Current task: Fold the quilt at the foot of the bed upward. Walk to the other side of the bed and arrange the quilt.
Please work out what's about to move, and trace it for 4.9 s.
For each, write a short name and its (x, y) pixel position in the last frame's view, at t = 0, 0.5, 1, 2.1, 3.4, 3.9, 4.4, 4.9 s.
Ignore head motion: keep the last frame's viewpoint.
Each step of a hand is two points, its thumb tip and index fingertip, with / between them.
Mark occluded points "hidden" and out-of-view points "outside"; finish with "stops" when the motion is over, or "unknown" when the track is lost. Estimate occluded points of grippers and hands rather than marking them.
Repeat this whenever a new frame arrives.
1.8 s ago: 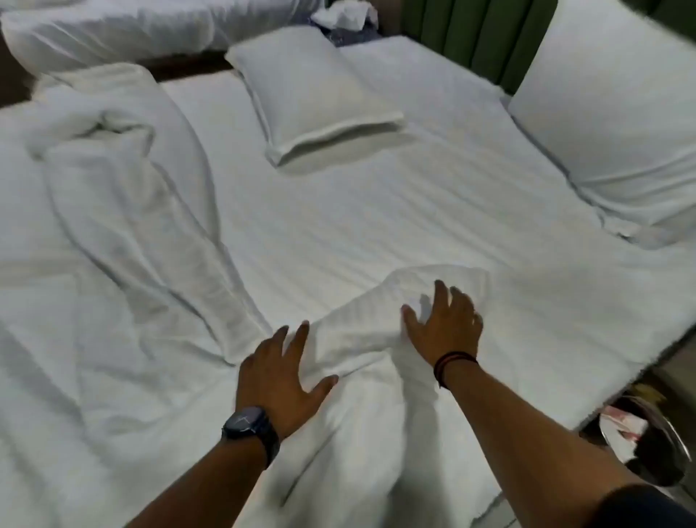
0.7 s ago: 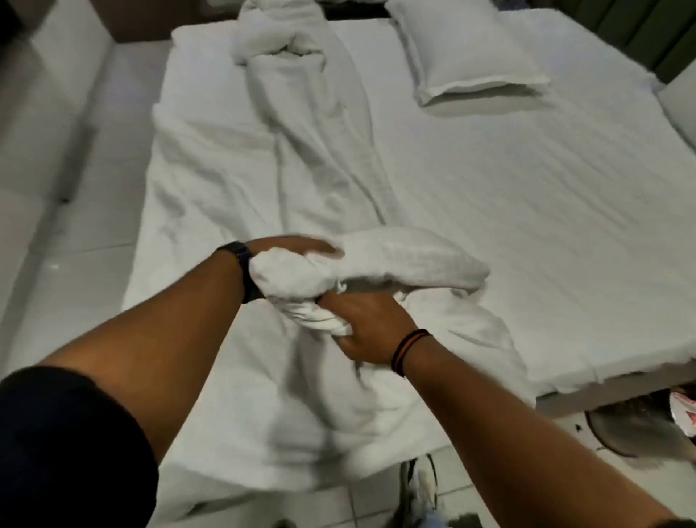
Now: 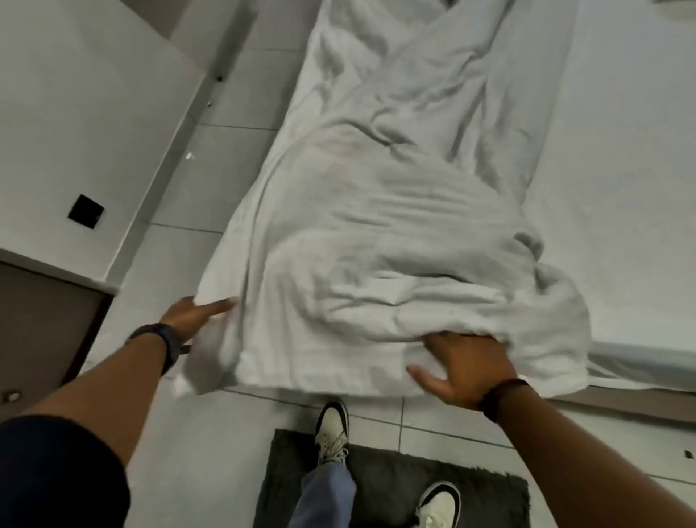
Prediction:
white quilt: (408, 174) (397, 203) (393, 229) (389, 219) (429, 103) stops
left hand: (234, 308)/(216, 311) (254, 294)/(236, 284) (249, 307)/(234, 299) (230, 235)/(218, 237) outside unknown

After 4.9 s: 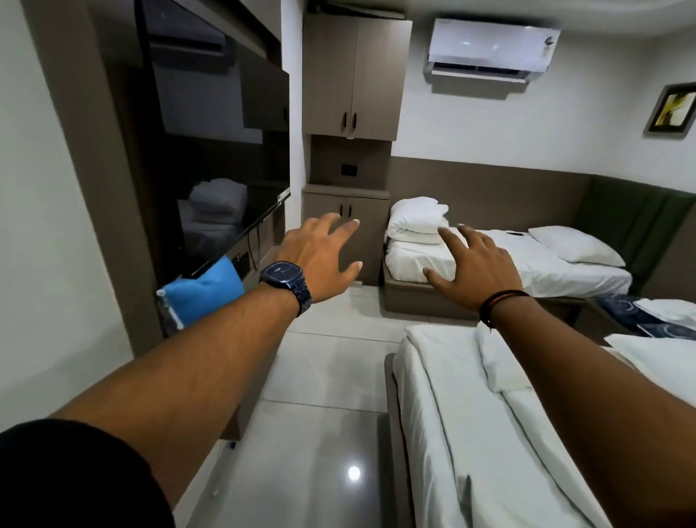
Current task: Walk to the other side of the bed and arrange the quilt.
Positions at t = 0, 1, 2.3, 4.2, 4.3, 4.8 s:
white quilt: (506, 457) (506, 457) (543, 384) (489, 340) (492, 346) outside
left hand: (359, 260)/(354, 216) (452, 209)/(457, 195) (528, 349)/(552, 364) (529, 343)/(550, 347) (508, 339)/(525, 351) (466, 324)/(477, 335)
right hand: (427, 268)/(443, 228) (477, 217)/(491, 200) (521, 368)/(519, 398) (434, 327)/(421, 330) (443, 333)/(437, 343) (442, 319)/(440, 326)

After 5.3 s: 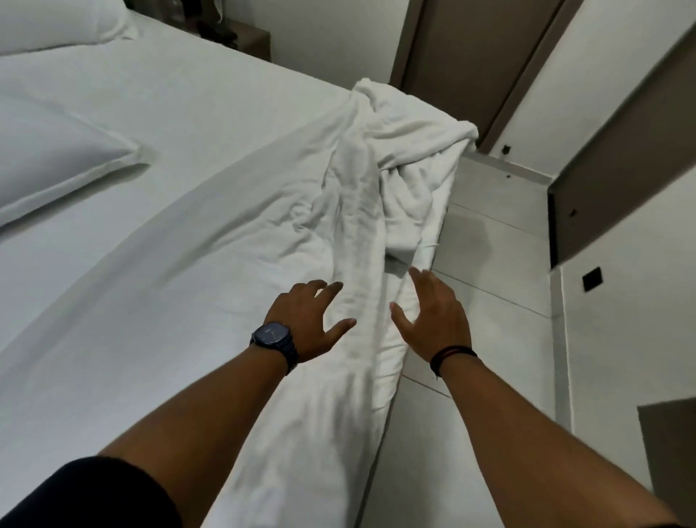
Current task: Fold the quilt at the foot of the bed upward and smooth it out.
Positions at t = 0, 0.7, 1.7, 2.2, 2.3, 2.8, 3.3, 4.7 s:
white quilt: (272, 250) (272, 250) (313, 230) (306, 238) (306, 239) (320, 227) (338, 211) (348, 209)
left hand: (352, 319)/(338, 282) (429, 224)/(403, 210) (441, 228)/(431, 231) (386, 225)/(362, 203) (377, 223)/(359, 217) (409, 269)/(379, 265) (437, 234)/(411, 234) (304, 138)/(299, 140)
right hand: (394, 305)/(415, 269) (448, 208)/(445, 178) (469, 173)/(460, 174) (434, 162)/(424, 150) (432, 157)/(425, 147) (470, 161)/(458, 150) (476, 160)/(465, 150) (349, 113)/(344, 114)

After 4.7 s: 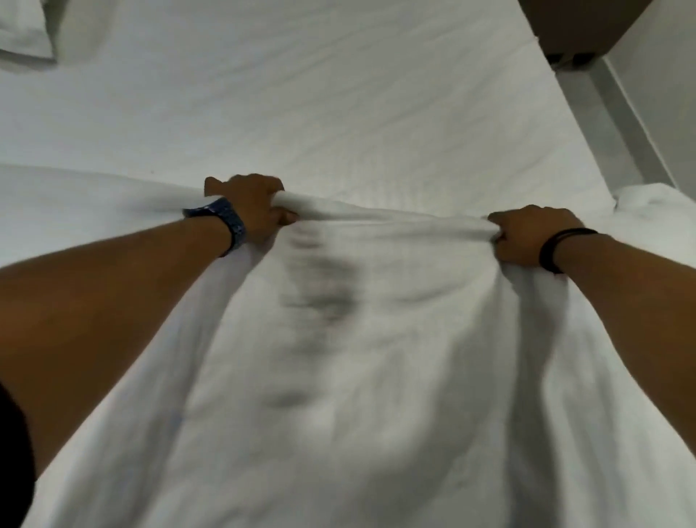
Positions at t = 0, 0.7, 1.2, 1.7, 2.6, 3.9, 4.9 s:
white quilt: (348, 359) (210, 342) (94, 350) outside outside outside outside
left hand: (295, 210)/(272, 206) (51, 211)/outside outside outside outside outside outside
right hand: (497, 238)/(493, 227) (263, 200)/(300, 163) (209, 220)/(229, 191) (56, 325)/(133, 278) outside outside outside

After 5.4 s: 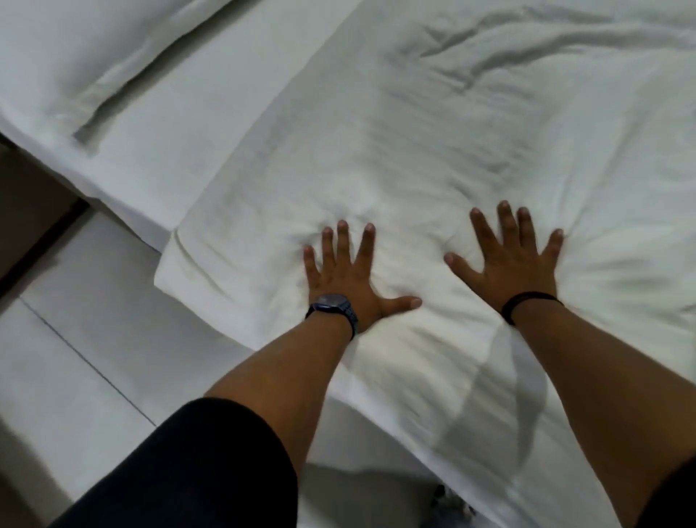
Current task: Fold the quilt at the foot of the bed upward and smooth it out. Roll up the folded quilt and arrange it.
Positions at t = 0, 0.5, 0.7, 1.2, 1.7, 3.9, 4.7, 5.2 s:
white quilt: (489, 196) (441, 210) (437, 229) (426, 223) (425, 221) outside (561, 34) (561, 27)
left hand: (421, 300)/(367, 220) (268, 255)/(241, 206) (267, 246)/(226, 204) (256, 238)/(214, 207) (219, 231)/(193, 243) outside (397, 132)/(431, 65) (383, 79)/(392, 72)
right hand: (451, 255)/(480, 208) (495, 332)/(562, 326) (517, 359)/(597, 375) (535, 392)/(635, 485) (544, 433)/(600, 504) outside (573, 122)/(611, 104) (628, 190)/(634, 163)

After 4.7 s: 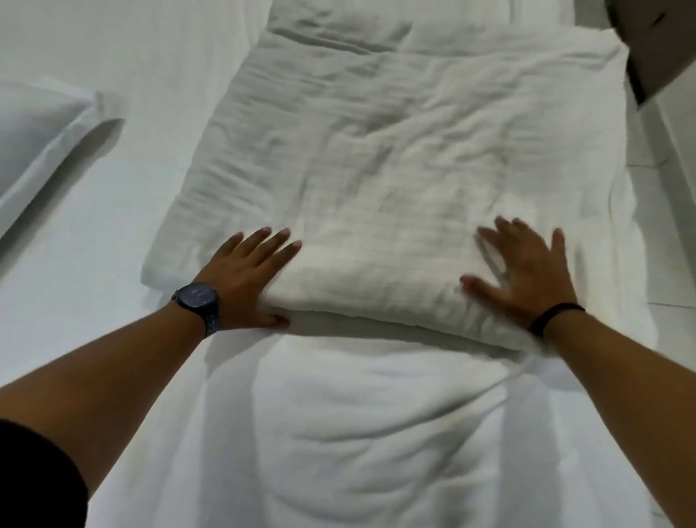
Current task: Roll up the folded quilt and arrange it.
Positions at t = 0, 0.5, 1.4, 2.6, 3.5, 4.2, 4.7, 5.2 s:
white quilt: (408, 174) (405, 173) outside (421, 76) (424, 121) (405, 208) outside (437, 108)
left hand: (286, 325)/(294, 241) (246, 272)/(253, 257) outside (337, 198)/(334, 102) (295, 167)/(299, 152) (228, 315)/(236, 284) outside outside
right hand: (461, 277)/(482, 230) (537, 316)/(528, 282) outside (455, 187)/(497, 118) (546, 206)/(539, 177) (539, 377)/(523, 328) outside outside

